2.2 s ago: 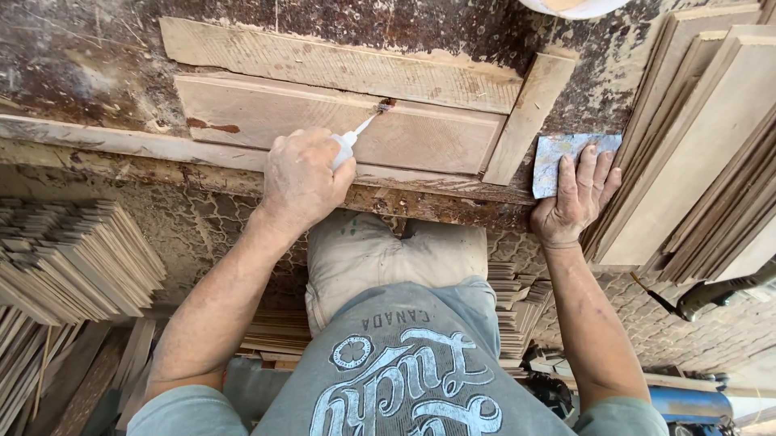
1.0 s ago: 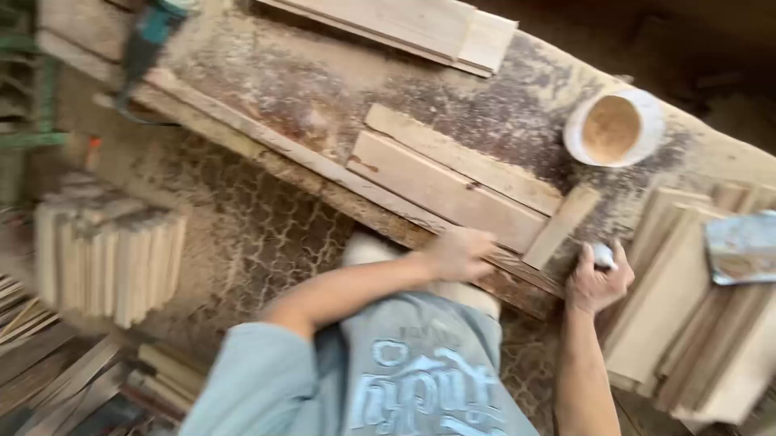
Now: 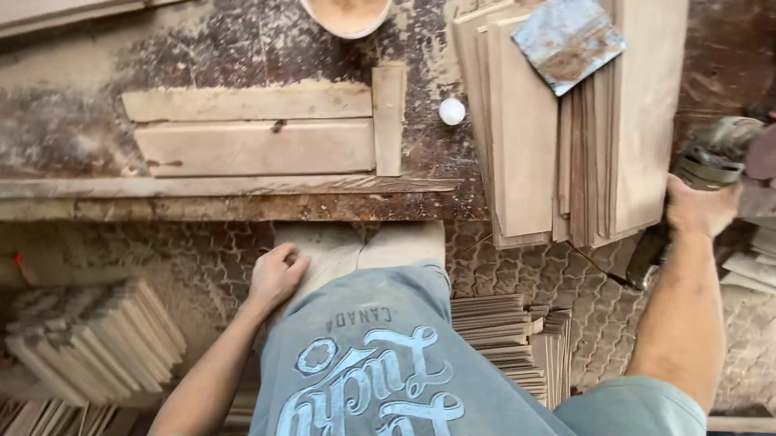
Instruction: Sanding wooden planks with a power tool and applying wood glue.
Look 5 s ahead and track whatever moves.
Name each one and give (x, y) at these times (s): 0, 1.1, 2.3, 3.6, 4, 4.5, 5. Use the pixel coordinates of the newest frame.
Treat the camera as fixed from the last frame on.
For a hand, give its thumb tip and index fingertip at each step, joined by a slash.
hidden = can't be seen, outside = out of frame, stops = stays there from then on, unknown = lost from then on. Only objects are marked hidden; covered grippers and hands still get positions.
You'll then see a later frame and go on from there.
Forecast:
olive-green angle grinder: (701, 182) (188, 220) (193, 193) (189, 204) (235, 211) (100, 216) (76, 225)
left hand: (307, 259)/(296, 253) (283, 296)/(290, 281) (245, 263)/(270, 263) (241, 268)/(256, 268) (278, 267)/(286, 260) (190, 278)/(216, 273) (177, 283)/(208, 283)
right hand: (680, 175)/(723, 167) (238, 242)/(236, 197) (211, 223)/(229, 196) (220, 229)/(233, 207) (276, 225)/(285, 205) (154, 243)/(169, 216) (125, 252)/(142, 220)

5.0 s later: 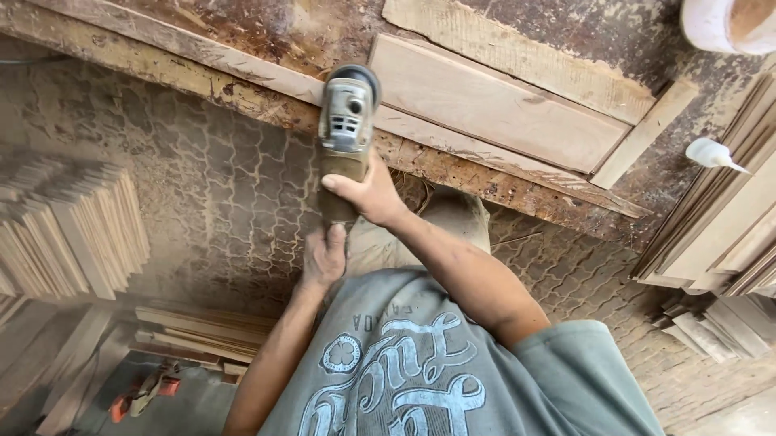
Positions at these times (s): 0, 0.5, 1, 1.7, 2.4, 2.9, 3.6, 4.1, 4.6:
small white glue bottle: (709, 153) (709, 153) (709, 153) (709, 153) (709, 153) (655, 178) (566, 194) (574, 189) (566, 193)
olive-green angle grinder: (346, 143) (502, 195) (525, 199) (222, 158) outside (222, 96) stops
left hand: (343, 228)/(348, 232) (455, 257)/(436, 245) (472, 251)/(444, 244) (191, 194)/(236, 145) (239, 59)/(201, 33) (518, 191)/(505, 174) (578, 207)/(569, 194) (583, 201)/(571, 196) (577, 203)/(564, 199)
right hand: (332, 182)/(343, 146) (481, 221)/(476, 199) (509, 218)/(499, 193) (231, 221)/(246, 171) (562, 210)/(599, 206) (648, 180)/(667, 169) (635, 201)/(669, 186) (633, 200)/(660, 182) (630, 200)/(659, 182)

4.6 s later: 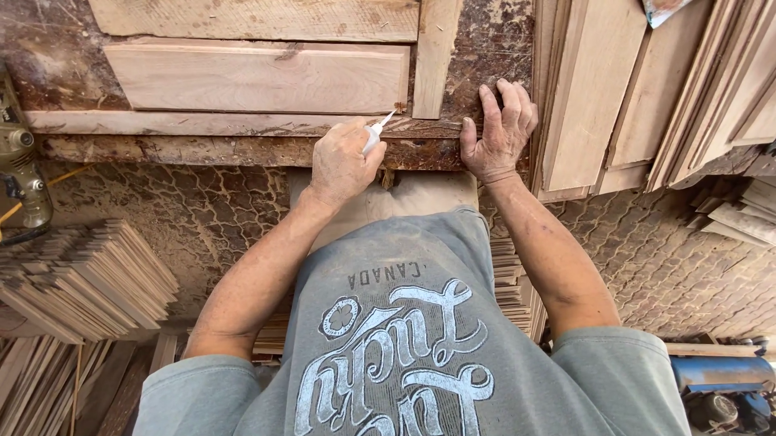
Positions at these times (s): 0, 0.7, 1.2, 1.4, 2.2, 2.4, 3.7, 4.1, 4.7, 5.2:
small white glue bottle: (371, 137) (352, 138) (323, 141) (244, 144) (132, 137) (182, 143) (272, 156) (249, 155) (181, 137) (228, 137)
left hand: (379, 145)/(366, 144) (363, 145)/(351, 142) (333, 145)/(320, 148) (261, 141)/(256, 154) (151, 133)/(150, 152) (196, 140)/(190, 156) (290, 165)/(280, 140) (265, 162)/(257, 139) (199, 151)/(197, 125) (243, 150)/(241, 125)
right hand: (466, 118)/(484, 88) (468, 116)/(486, 85) (469, 118)/(485, 84) (467, 119)/(481, 83) (475, 108)/(503, 67) (472, 108)/(496, 67) unknown

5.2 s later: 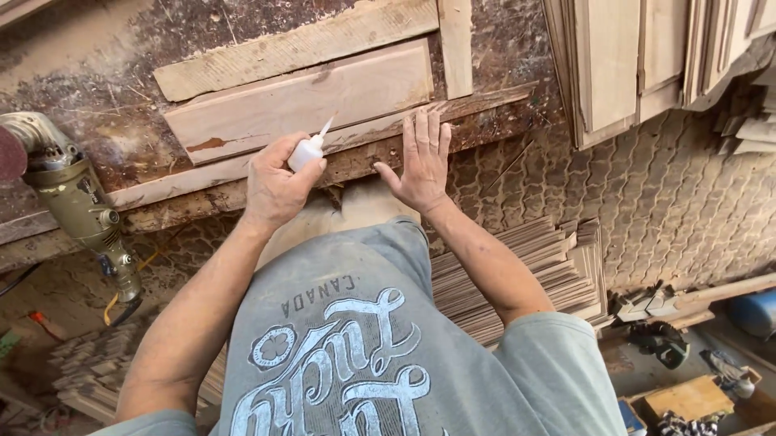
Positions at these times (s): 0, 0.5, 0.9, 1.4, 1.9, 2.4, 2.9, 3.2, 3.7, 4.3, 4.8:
small white glue bottle: (307, 151) (396, 128) (399, 126) (406, 124) outside outside stops
olive-green angle grinder: (70, 194) (70, 194) (70, 194) (70, 194) (70, 194) (70, 194) (70, 194) (80, 186) (259, 254) (339, 172) (390, 161)
left hand: (319, 161)/(312, 141) (401, 136)/(385, 132) (404, 135)/(391, 137) (409, 144)/(399, 115) (253, 214)/(235, 216) outside outside (122, 200)/(65, 186) (249, 299)/(283, 251) (370, 244)/(369, 239) (398, 234)/(390, 225)
right hand: (376, 158)/(413, 110) (436, 141)/(477, 92) (458, 145)/(496, 98) (398, 133)/(393, 120) outside (353, 175)/(360, 164) (314, 226)/(326, 204) (266, 220)/(276, 199) (281, 273)/(274, 264) (338, 202)/(331, 181) (387, 188)/(381, 164)

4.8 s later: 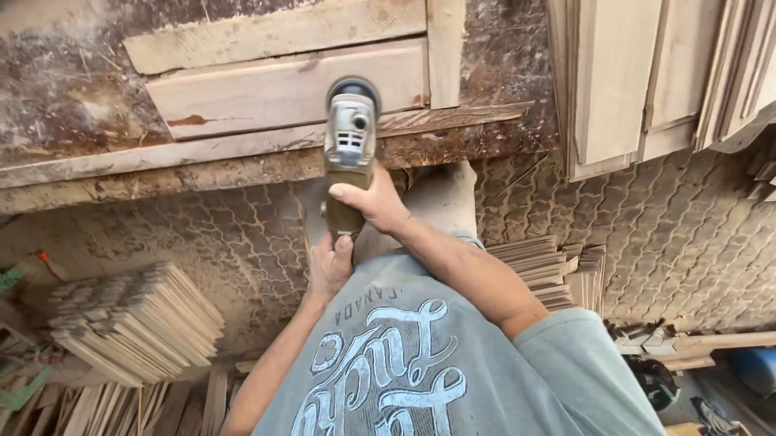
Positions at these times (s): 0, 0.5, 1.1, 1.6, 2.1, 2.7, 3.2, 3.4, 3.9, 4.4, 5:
olive-green angle grinder: (348, 160) (351, 160) (207, 182) (219, 183) (256, 183) (369, 170) (194, 167) (203, 165) (376, 141) (188, 175) (56, 255)
left hand: (350, 238)/(351, 225) (352, 239)/(355, 227) (245, 251)/(273, 249) (261, 251)/(286, 254) (273, 253)/(287, 246) (353, 241)/(347, 236) (226, 239)/(264, 247) (230, 238)/(266, 251) (358, 216)/(351, 210) (219, 249)/(241, 244) (80, 272)/(77, 233)
right hand: (337, 189)/(339, 162) (338, 193)/(336, 176) (186, 220)/(195, 185) (183, 227)/(194, 199) (225, 225)/(236, 202) (343, 201)/(343, 180) (174, 210)/(187, 186) (183, 203)/(187, 165) (355, 167)/(345, 151) (145, 221)/(160, 186) (44, 269)/(61, 237)

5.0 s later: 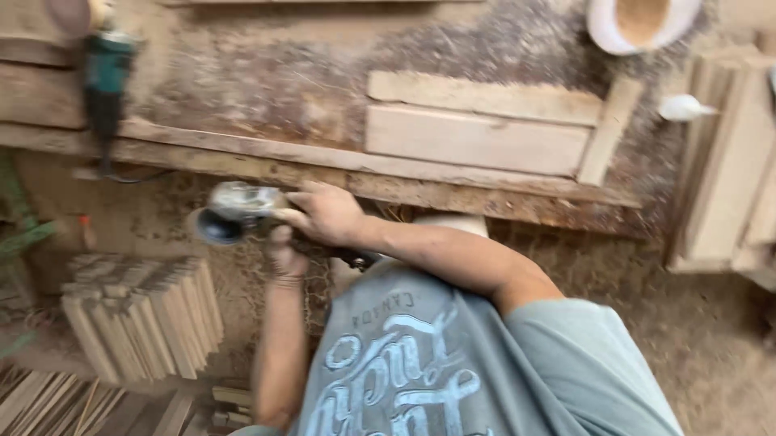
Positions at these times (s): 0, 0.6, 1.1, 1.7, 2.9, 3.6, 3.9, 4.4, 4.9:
olive-green angle grinder: (267, 212) (198, 85) (204, 120) stops
teal disc sander: (107, 75) (107, 75) (87, 47) (235, 236) (404, 167) (519, 164) (465, 162) (609, 185) (409, 165)
left hand: (285, 230)/(283, 200) (214, 101)/(181, 84) (143, 89)/(123, 80) (280, 277)/(300, 257) (385, 218)/(370, 199) (475, 213)/(466, 202) (401, 208)/(394, 194) (545, 222)/(530, 207) (383, 211)/(378, 202)
right hand: (279, 218)/(286, 198) (400, 187)/(412, 177) (374, 222)/(389, 212) (296, 255)/(304, 203) (364, 196)/(366, 176) (470, 188)/(463, 187) (388, 189)/(389, 181) (549, 199)/(531, 198) (370, 192)/(373, 179)

